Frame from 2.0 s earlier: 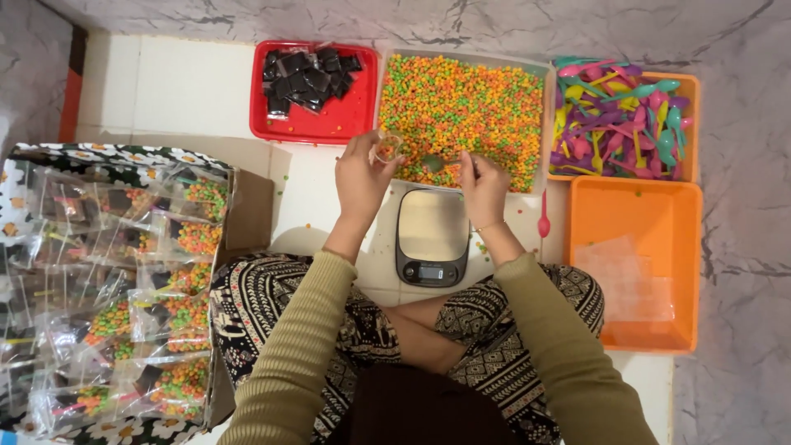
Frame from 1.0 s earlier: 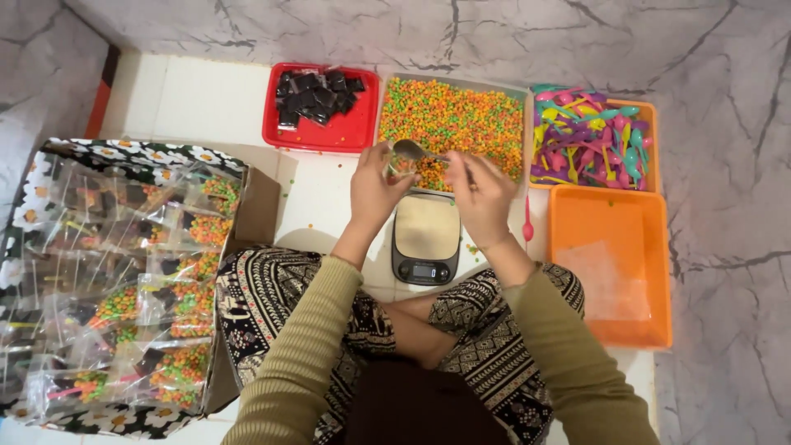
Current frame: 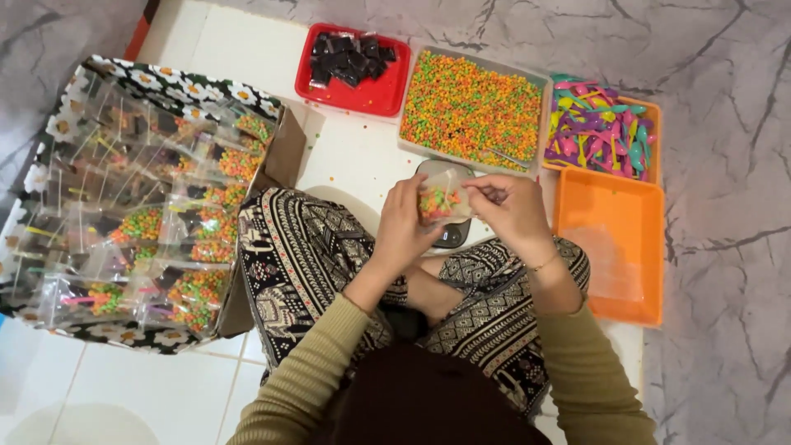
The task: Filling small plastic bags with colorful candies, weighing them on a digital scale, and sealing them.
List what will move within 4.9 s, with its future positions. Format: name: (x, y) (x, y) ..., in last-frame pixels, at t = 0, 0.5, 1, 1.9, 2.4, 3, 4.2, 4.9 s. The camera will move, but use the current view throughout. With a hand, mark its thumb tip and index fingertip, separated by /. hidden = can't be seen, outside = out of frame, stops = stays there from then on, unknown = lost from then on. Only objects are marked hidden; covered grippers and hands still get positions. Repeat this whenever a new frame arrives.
metal spoon: (507, 158) (507, 158) (507, 158) (507, 158) (507, 158) (507, 158) (529, 129) (496, 141)
small clear bag with candies and pink spoon: (441, 200) (431, 231) (460, 204) (447, 188) (450, 183) (477, 156) (453, 137) (452, 154)
left hand: (443, 229)/(427, 174) (436, 247)/(422, 205) (393, 233)/(353, 181) (392, 229)/(360, 184) (396, 229)/(366, 184) (474, 188)/(470, 138) (457, 160)/(456, 110) (460, 169)/(460, 118)
right hand: (470, 197)/(464, 187) (456, 232)/(463, 226) (490, 209)/(491, 207) (519, 209)/(514, 199) (483, 199)/(491, 195) (475, 176)/(477, 170) (555, 118)/(550, 127) (540, 130)/(524, 138)

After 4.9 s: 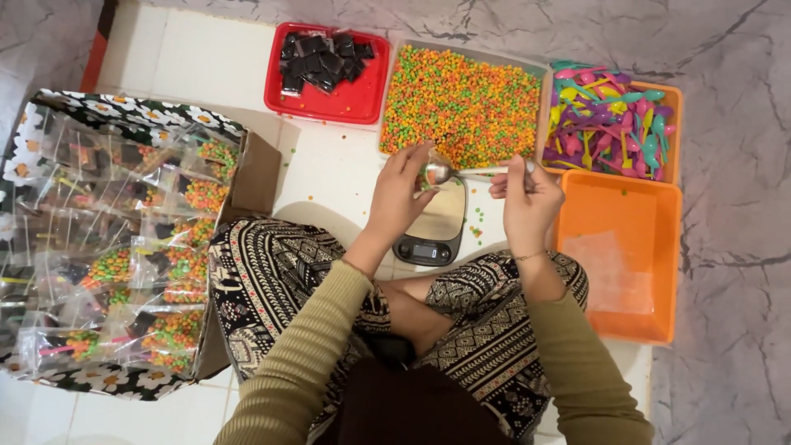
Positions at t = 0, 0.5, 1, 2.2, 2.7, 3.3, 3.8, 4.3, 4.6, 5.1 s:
metal spoon: (470, 172) (490, 167) (491, 153) (479, 159) stops
small clear bag with candies and pink spoon: (429, 177) (433, 170) (419, 190) (426, 201) (426, 201) (426, 201) (406, 190) (350, 180) (344, 199) (363, 215)
left hand: (436, 195)/(431, 144) (434, 197)/(422, 144) (438, 208)/(407, 157) (336, 249)/(304, 213) (329, 248)/(301, 214) (333, 252)/(307, 218) (396, 243)/(366, 186) (351, 193)/(309, 154) (346, 201)/(309, 160) (351, 217)/(321, 170)
right hand: (518, 159)/(501, 166) (544, 160)/(528, 166) (520, 157)/(514, 158) (472, 215)/(475, 206) (498, 217)/(497, 208) (474, 208)/(482, 202) (419, 197)/(424, 193) (358, 118)/(353, 101) (335, 85)/(326, 70) (331, 63)/(340, 64)

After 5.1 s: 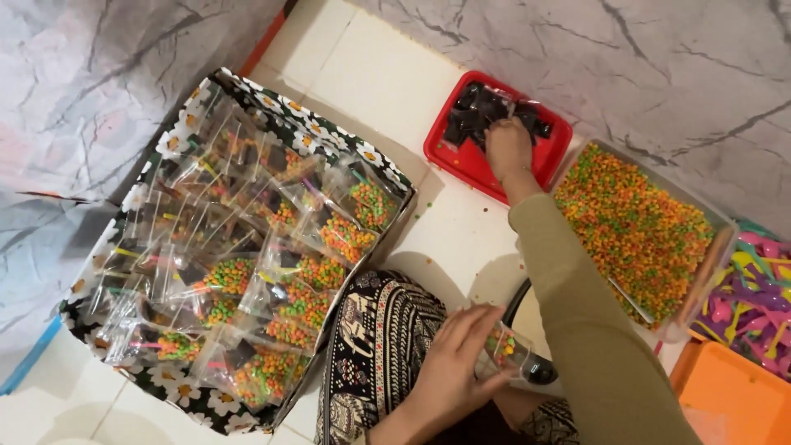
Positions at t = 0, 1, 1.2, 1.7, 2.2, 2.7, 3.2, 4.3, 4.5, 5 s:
small clear bag with candies and pink spoon: (504, 346) (545, 420) outside outside outside outside outside outside outside outside
small black sachet: (502, 115) outside outside outside outside outside outside hidden hidden hidden
left hand: (515, 372)/(501, 307) outside/(568, 412) outside outside outside outside outside outside outside outside
right hand: (489, 132)/(497, 135) outside outside outside outside outside outside outside outside outside

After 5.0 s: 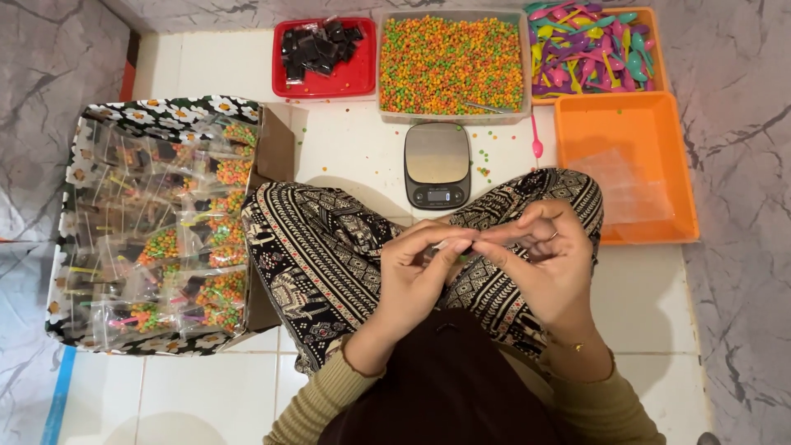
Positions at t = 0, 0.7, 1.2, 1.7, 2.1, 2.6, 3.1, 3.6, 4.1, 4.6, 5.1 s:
small clear bag with candies and pink spoon: (462, 253) (475, 234) (214, 204) (140, 194) (168, 189) stops
small black sachet: hidden hidden (193, 195) (122, 196) hidden hidden hidden hidden hidden hidden hidden
small clear plastic bag: hidden hidden hidden hidden hidden hidden hidden hidden (619, 203) (641, 196) (570, 218)
left hand: (470, 242)/(474, 231) (448, 237)/(455, 229) (177, 194)/(186, 189) (100, 203)/(109, 197) (133, 200)/(116, 196) (215, 183)/(210, 172) (352, 181)/(353, 168) (382, 178)/(382, 171) (377, 182)/(378, 173) (407, 197)/(409, 187) (536, 213)/(541, 185)
right hand: (484, 249)/(523, 227) (488, 241)/(505, 223) (488, 211)/(491, 174) (531, 209)/(536, 193) (522, 202)/(525, 188) (653, 199)/(653, 191) (611, 203)/(647, 194) (609, 209)/(629, 186) (616, 197)/(628, 188) (668, 185)/(672, 175) (606, 224)/(615, 210)

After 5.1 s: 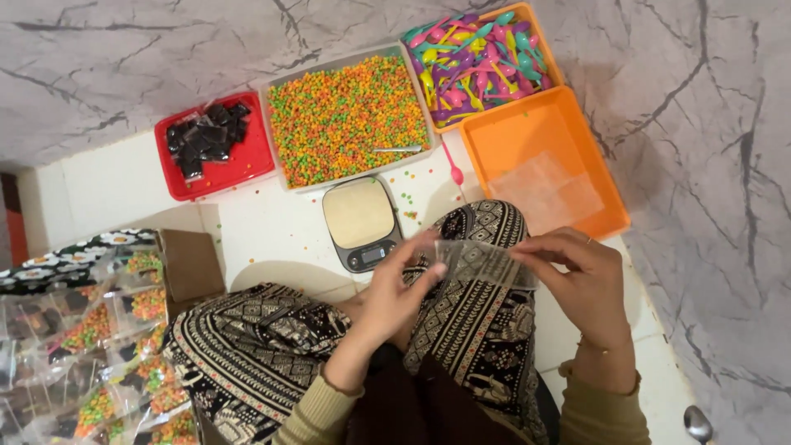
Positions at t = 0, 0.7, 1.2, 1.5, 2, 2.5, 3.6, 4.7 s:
small clear plastic bag: (480, 263) (400, 263) (374, 256) (378, 258) (379, 247) (396, 249) (407, 206) (380, 236)
left hand: (444, 269)/(442, 236) (411, 275)/(407, 266) (421, 290)/(410, 286) (416, 289)/(404, 287) (417, 271)/(407, 277) (397, 277)/(384, 285) (421, 235)/(396, 178) (401, 255)/(362, 201)
right hand: (516, 257)/(519, 243) (399, 303)/(395, 266) (408, 297)/(392, 286) (411, 295)/(394, 289) (419, 274)/(408, 265) (418, 259)/(419, 256) (437, 93)/(441, 93) (393, 231)/(396, 231)

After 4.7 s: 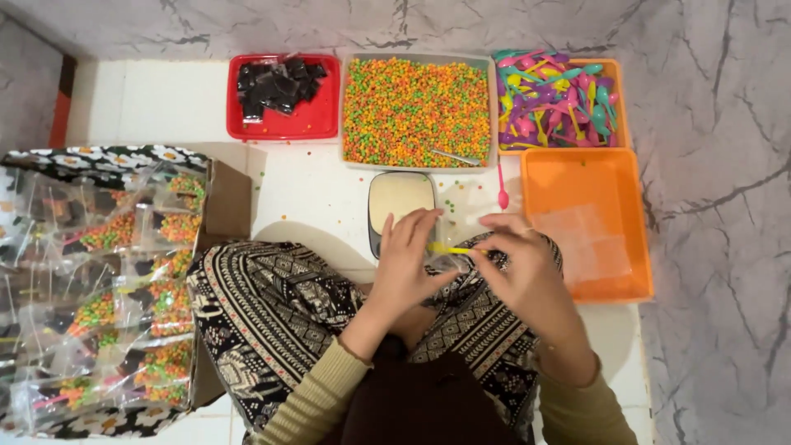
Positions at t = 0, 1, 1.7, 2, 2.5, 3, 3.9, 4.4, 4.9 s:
metal spoon: (454, 156) (453, 164) (444, 144) (476, 69) (483, 141) (450, 142) (407, 99) (415, 146) (428, 99)
small clear plastic bag: (445, 248) (393, 220) (371, 192) (375, 197) (360, 185) (362, 151) (341, 131) (335, 134) (364, 125)
small yellow plastic spoon: (452, 250) (397, 224) (369, 196) (375, 199) (358, 186) (361, 152) (342, 129) (334, 134) (361, 130)
left hand: (457, 273)/(441, 210) (409, 240)/(388, 193) (390, 209)/(359, 166) (392, 213)/(365, 169) (383, 197)/(352, 156) (377, 165)/(360, 134) (354, 139)/(334, 116) (358, 150)/(329, 112) (380, 148)/(353, 108)
right hand: (474, 252)/(476, 253) (466, 166)/(465, 164) (466, 146)/(465, 143) (491, 53)/(497, 74) (500, 114)/(506, 122) (467, 118)/(466, 131) (424, 88)/(418, 89) (431, 127)/(429, 136) (454, 71)/(446, 85)

